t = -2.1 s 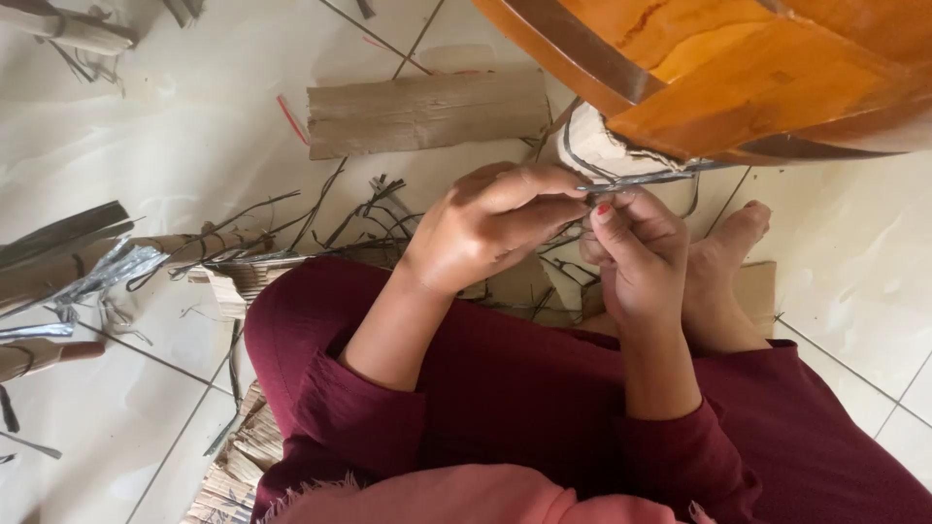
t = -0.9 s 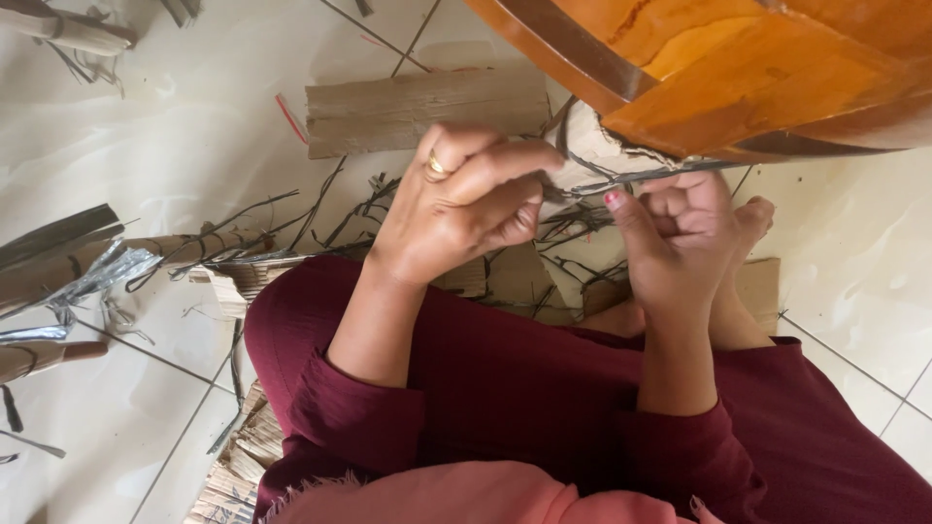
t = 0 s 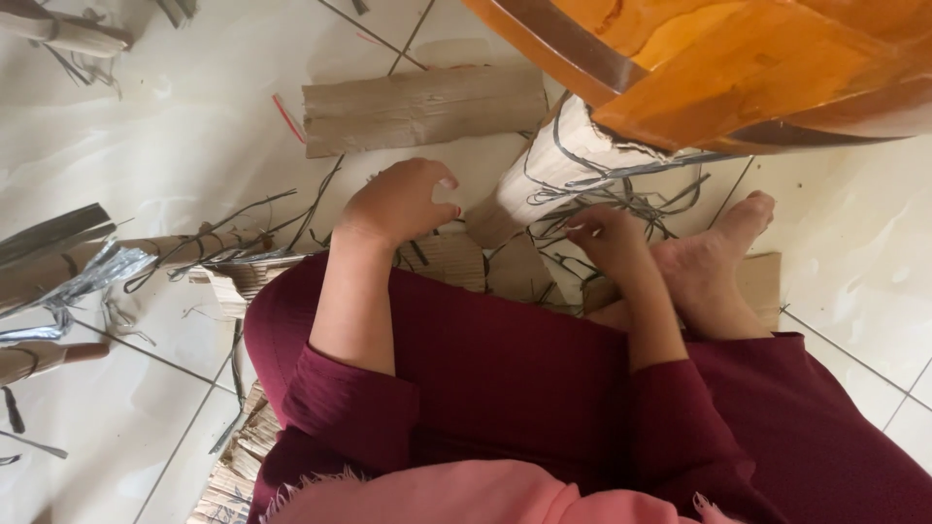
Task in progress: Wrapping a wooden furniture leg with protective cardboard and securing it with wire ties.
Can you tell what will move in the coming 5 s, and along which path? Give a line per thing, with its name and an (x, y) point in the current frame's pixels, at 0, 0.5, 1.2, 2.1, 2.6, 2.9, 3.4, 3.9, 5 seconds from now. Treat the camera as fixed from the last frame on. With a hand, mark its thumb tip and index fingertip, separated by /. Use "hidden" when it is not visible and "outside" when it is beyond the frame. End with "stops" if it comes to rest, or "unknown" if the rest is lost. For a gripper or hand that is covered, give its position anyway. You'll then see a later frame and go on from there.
thin dark plastic tie: (590, 223) (588, 217) (624, 217) (577, 253) (542, 242) (576, 222) (661, 202) (552, 190) (535, 230)
left hand: (454, 210)/(450, 184) (456, 211)/(450, 189) (452, 210)/(457, 212) (559, 255)/(538, 279) (522, 248)/(529, 268) (489, 217)/(480, 255) (472, 157)/(472, 119) (471, 164)/(482, 164) (531, 235)/(549, 239)
right hand: (567, 232)/(566, 221) (554, 229)/(556, 225) (619, 221)/(613, 216) (587, 252)/(593, 242) (532, 268)/(531, 253) (603, 229)/(603, 220) (647, 175)/(660, 169) (583, 199)/(579, 192) (540, 241)/(545, 231)

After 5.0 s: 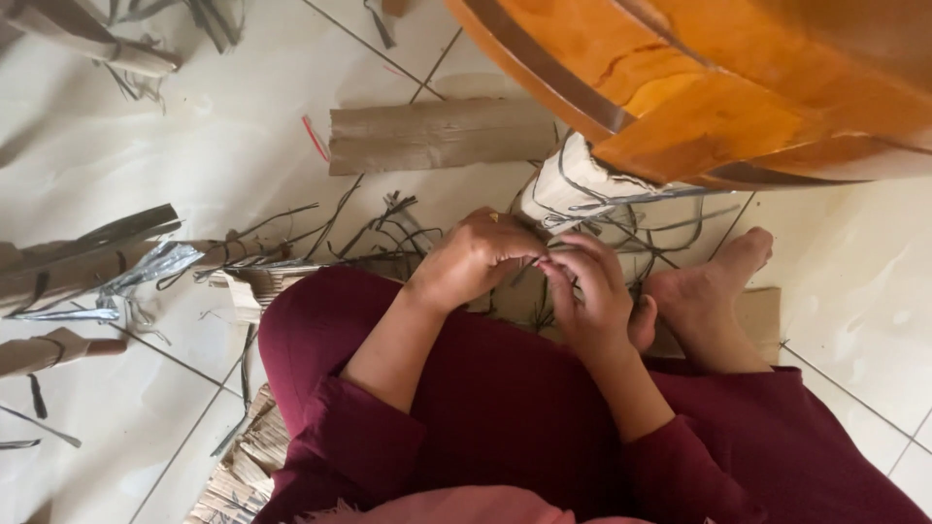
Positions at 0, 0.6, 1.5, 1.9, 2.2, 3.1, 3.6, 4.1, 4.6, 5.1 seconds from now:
thin dark plastic tie: (543, 250) (536, 244) (528, 244) (542, 224) (545, 227) (562, 236) (565, 243) (551, 234) (552, 225) (539, 234)
left hand: (539, 255)/(556, 259) (538, 234)/(536, 228) (508, 240)/(521, 242) (493, 247)/(499, 272) (512, 236)/(517, 252) (564, 259)/(571, 260) (552, 245)/(568, 246) (539, 240)/(562, 231) (550, 255)/(551, 232) (551, 245)/(533, 242)
right hand: (547, 261)/(552, 252) (540, 251)/(528, 248) (545, 255)/(555, 247) (588, 222)/(594, 227) (597, 220)/(598, 224) (576, 247)/(575, 243) (574, 263)/(568, 267) (563, 242)/(564, 248) (566, 236)/(545, 239) (561, 241)/(560, 237)

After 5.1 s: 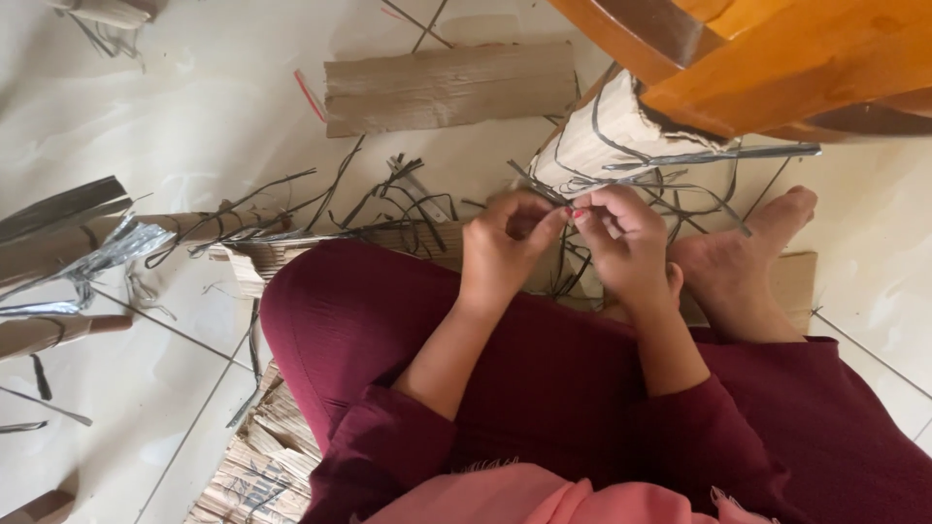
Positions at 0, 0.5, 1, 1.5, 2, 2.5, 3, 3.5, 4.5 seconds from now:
thin dark plastic tie: (561, 201) (557, 201) (579, 187) stops
thin dark plastic tie: (430, 198) (430, 198) (430, 198) (430, 198) (430, 198) (426, 204) (465, 196) (552, 231) (562, 203)
left hand: (569, 212)/(550, 208) (544, 212)/(548, 210) (559, 289)/(546, 276) (550, 305)/(545, 304) (551, 315)/(544, 302) (554, 307)/(542, 282) (556, 307)/(540, 266) (494, 222)/(490, 210) (504, 183)/(511, 174)
right hand: (580, 207)/(580, 202) (569, 218)/(571, 213) (575, 218)/(588, 209) (442, 233)/(441, 225) (471, 221)/(468, 189) (431, 208)/(430, 206) (501, 220)/(502, 238) (612, 262)/(613, 254) (595, 207)/(591, 196)

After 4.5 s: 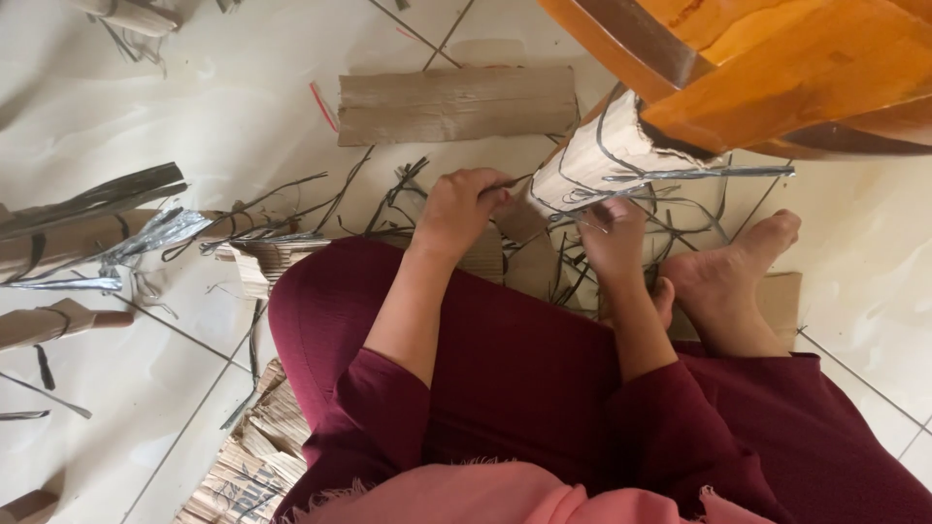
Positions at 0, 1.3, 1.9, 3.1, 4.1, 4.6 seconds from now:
thin dark plastic tie: (561, 213) (549, 239) (547, 233) (549, 232) (559, 219) (562, 221)
left hand: (506, 191)/(513, 182) (538, 233)/(554, 246) (535, 234)/(541, 232) (546, 242)/(544, 244) (526, 221)/(538, 232) (552, 224)/(549, 222)
right hand: (591, 219)/(589, 208) (547, 254)/(542, 252) (559, 232)/(553, 240) (548, 240)/(544, 237) (575, 221)/(582, 215) (571, 229)/(570, 222)

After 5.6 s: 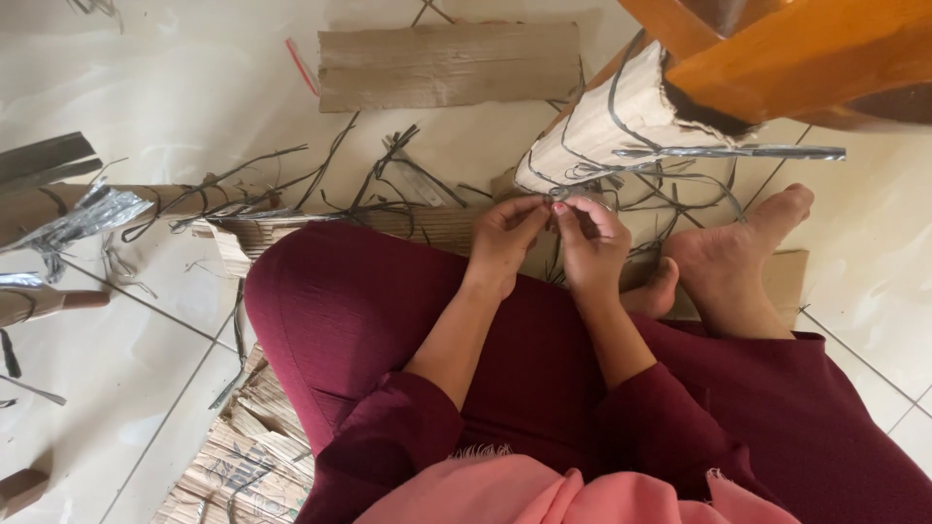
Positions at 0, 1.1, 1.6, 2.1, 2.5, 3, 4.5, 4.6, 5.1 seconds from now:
round wooden table: (789, 58) (789, 58) (789, 58) (789, 58) (790, 25) outside outside outside hidden
left hand: (549, 206)/(545, 198) (545, 203)/(543, 194) (539, 200)/(538, 201) (525, 197)/(531, 200) (538, 227)/(518, 167) (539, 201)/(524, 164) (540, 205)/(524, 163) (513, 211)/(516, 164) outside
right hand: (556, 204)/(564, 201) (547, 202)/(550, 210) (549, 202)/(549, 216) (588, 189)/(578, 191) (525, 231)/(532, 214) (568, 221)/(581, 177) (558, 261)/(560, 261) (539, 283)/(543, 272) (481, 217)/(508, 40)

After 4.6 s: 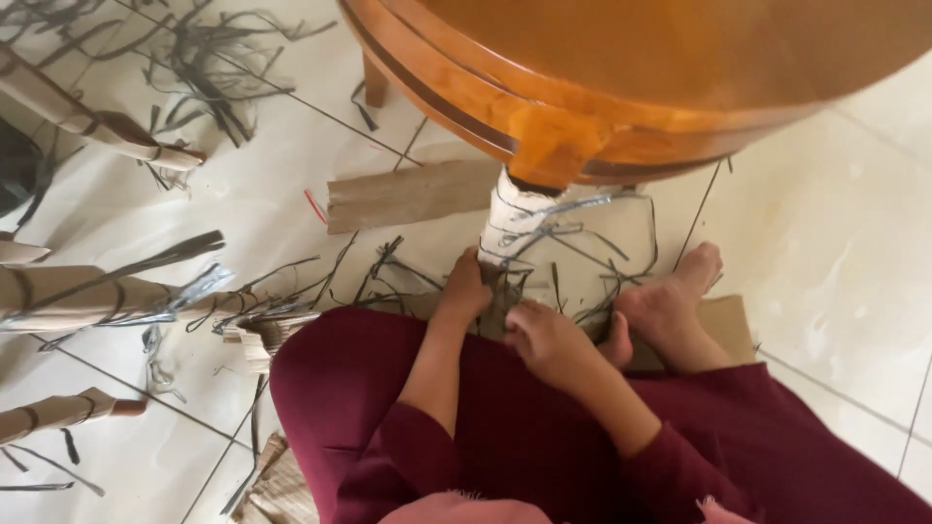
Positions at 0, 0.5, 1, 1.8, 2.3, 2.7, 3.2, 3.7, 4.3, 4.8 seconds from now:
round wooden table: (619, 76) outside (571, 20) (633, 17) (624, 15) (664, 19) (698, 37) (671, 75) stops
curved dark plastic tie: (358, 100) (358, 100) (358, 100) (358, 100) (358, 100) (358, 100) (358, 100) (358, 100) (358, 100) (386, 112)
left hand: (484, 288)/(481, 253) (365, 74)/(407, 57) (385, 78)/(400, 40) (404, 85)/(409, 36) (378, 95)/(389, 58) (458, 143)/(459, 99) (545, 195)/(523, 187) (464, 286)/(486, 275) (385, 181)/(381, 142) (411, 216)/(384, 186)
right hand: (506, 334)/(510, 327) (417, 234)/(430, 157) (487, 175)/(472, 154) (511, 179)/(497, 155) (482, 180)/(455, 175) (564, 202)/(527, 185) (672, 225)/(621, 235) (579, 253)/(576, 252) (406, 185)/(445, 169) (408, 191)/(427, 167)

